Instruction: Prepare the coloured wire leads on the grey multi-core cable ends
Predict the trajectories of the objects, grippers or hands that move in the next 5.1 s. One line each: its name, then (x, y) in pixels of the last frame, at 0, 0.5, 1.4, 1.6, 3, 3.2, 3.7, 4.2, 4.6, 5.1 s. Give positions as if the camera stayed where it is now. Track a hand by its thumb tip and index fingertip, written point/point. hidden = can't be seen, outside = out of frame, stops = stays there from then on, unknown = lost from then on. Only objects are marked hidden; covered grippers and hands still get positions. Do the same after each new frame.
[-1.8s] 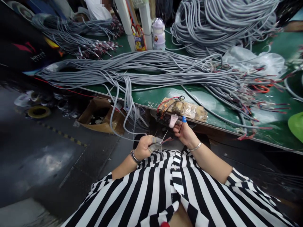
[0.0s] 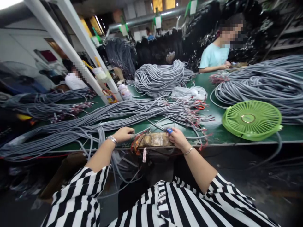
grey multi-core cable: (142, 131) (173, 194) (131, 183) (131, 182) (113, 192) (109, 195) (117, 191) (112, 191) (115, 187) (116, 194)
left hand: (135, 136)/(132, 137) (162, 177)/(158, 172) (129, 190)/(133, 190) (128, 193)/(134, 190) (115, 192)/(112, 203) (116, 194)/(112, 206) (109, 194)/(112, 206) (118, 187)/(117, 199) (119, 186)/(120, 192) (121, 186)/(120, 203)
right hand: (168, 130)/(166, 131) (167, 132)/(168, 132) (149, 171)/(149, 170) (146, 170)/(145, 168) (116, 190)/(114, 180) (109, 189)/(108, 184) (124, 172)/(129, 175) (105, 184)/(110, 173) (113, 177)/(115, 175) (113, 191)/(121, 189)

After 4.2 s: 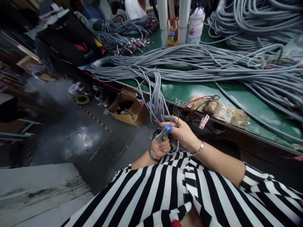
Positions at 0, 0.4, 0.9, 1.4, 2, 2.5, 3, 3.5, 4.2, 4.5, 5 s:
grey multi-core cable: (162, 134) (165, 133) (166, 139) (163, 131) (169, 131) (166, 128) (183, 128) (192, 125) (195, 128) (196, 129) (186, 145)
left hand: (164, 133)/(163, 141) (165, 133)/(166, 138) (167, 134)/(164, 145) (161, 131)/(160, 132) (170, 130)/(169, 132) (167, 129)/(167, 129) (183, 130)/(185, 129) (194, 127)/(193, 127) (197, 130)/(195, 131) (198, 131)/(195, 132) (188, 146)/(188, 148)
right hand: (165, 127)/(166, 120) (171, 125)/(170, 124) (172, 137)/(175, 139) (182, 126)/(181, 131) (175, 132)/(177, 137) (182, 144)/(189, 149) (213, 122)/(206, 133) (209, 115)/(208, 124) (210, 116)/(206, 124) (211, 116)/(204, 124) (214, 120)/(204, 126)

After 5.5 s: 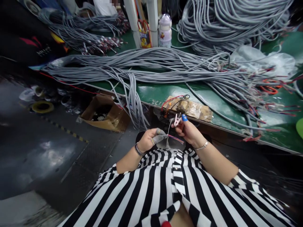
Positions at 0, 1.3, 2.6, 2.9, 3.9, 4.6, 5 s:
grey multi-core cable: (163, 136) (170, 132) (131, 132) (131, 132) (135, 127) stops
left hand: (164, 138)/(164, 138) (171, 133)/(170, 135) (163, 141)/(163, 138) (163, 150)/(163, 146) (169, 127)/(170, 124) (172, 129)/(172, 127) (172, 131)/(172, 130)
right hand: (182, 114)/(175, 123) (188, 113)/(178, 121) (178, 128)/(176, 139) (169, 139)/(175, 143) (181, 113)/(179, 122) (181, 112)/(182, 122) (184, 112)/(178, 122)

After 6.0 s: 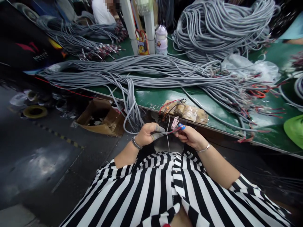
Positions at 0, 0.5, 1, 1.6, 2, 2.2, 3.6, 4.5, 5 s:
grey multi-core cable: (130, 132) (133, 133) (132, 132) (135, 131) (135, 132) (134, 132) (130, 137) (133, 137) (134, 137)
left hand: (163, 136)/(164, 133) (165, 146)/(166, 143) (163, 135)/(164, 131) (169, 131)/(169, 129) (170, 134)/(170, 131) (170, 135)/(170, 133) (159, 147)/(160, 145) (169, 135)/(169, 133) (171, 137)/(171, 135)
right hand: (179, 124)/(176, 133) (172, 136)/(175, 139) (183, 119)/(179, 128) (178, 116)/(176, 125) (181, 116)/(177, 125) (183, 117)/(177, 126) (172, 129)/(175, 132) (179, 119)/(176, 127) (179, 117)/(177, 124)

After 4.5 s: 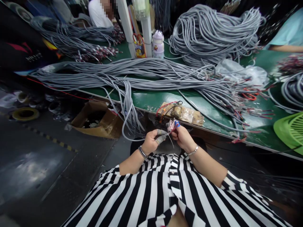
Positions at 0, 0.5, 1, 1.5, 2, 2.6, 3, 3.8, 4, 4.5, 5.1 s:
grey multi-core cable: (130, 139) (131, 139) (128, 140) (127, 143) (130, 128) hidden hidden hidden hidden hidden hidden
grey multi-core cable: hidden hidden hidden hidden hidden (135, 128) (139, 126) (137, 147) (136, 140) (137, 137) (140, 137)
left hand: (166, 137)/(166, 134) (168, 139)/(169, 136) (148, 142)/(149, 142) (152, 141)/(153, 140) (149, 130)/(150, 127) (141, 141)/(143, 139) (149, 135)/(150, 132) (132, 133)/(131, 131) (160, 154)/(163, 149) (154, 144)/(153, 150) (158, 145)/(157, 151)
right hand: (176, 121)/(173, 129) (176, 119)/(174, 126) (181, 122)/(177, 128) (178, 131)/(176, 135) (208, 112)/(204, 115) (212, 113)/(208, 112) (209, 115)/(205, 115) (171, 151)/(168, 151) (170, 149)/(167, 150) (175, 143)/(171, 141) (180, 125)/(175, 135)

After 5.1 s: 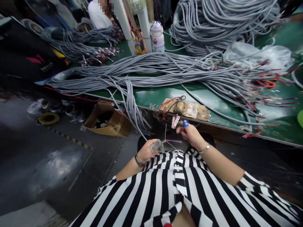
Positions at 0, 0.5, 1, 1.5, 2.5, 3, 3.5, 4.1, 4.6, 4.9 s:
grey multi-core cable: hidden hidden hidden hidden hidden hidden (150, 61) (162, 28) (175, 142) (148, 158)
left hand: (161, 142)/(160, 148) (166, 140)/(166, 147) (166, 143)/(165, 148) (163, 149)/(161, 155) (150, 90)/(149, 83) unknown
right hand: (183, 121)/(179, 132) (178, 114)/(173, 121) (180, 113)/(173, 122) (184, 116)/(178, 126) (209, 107)/(209, 113) (207, 109)/(205, 109) (209, 108)/(206, 112) (222, 106)/(215, 116) unknown

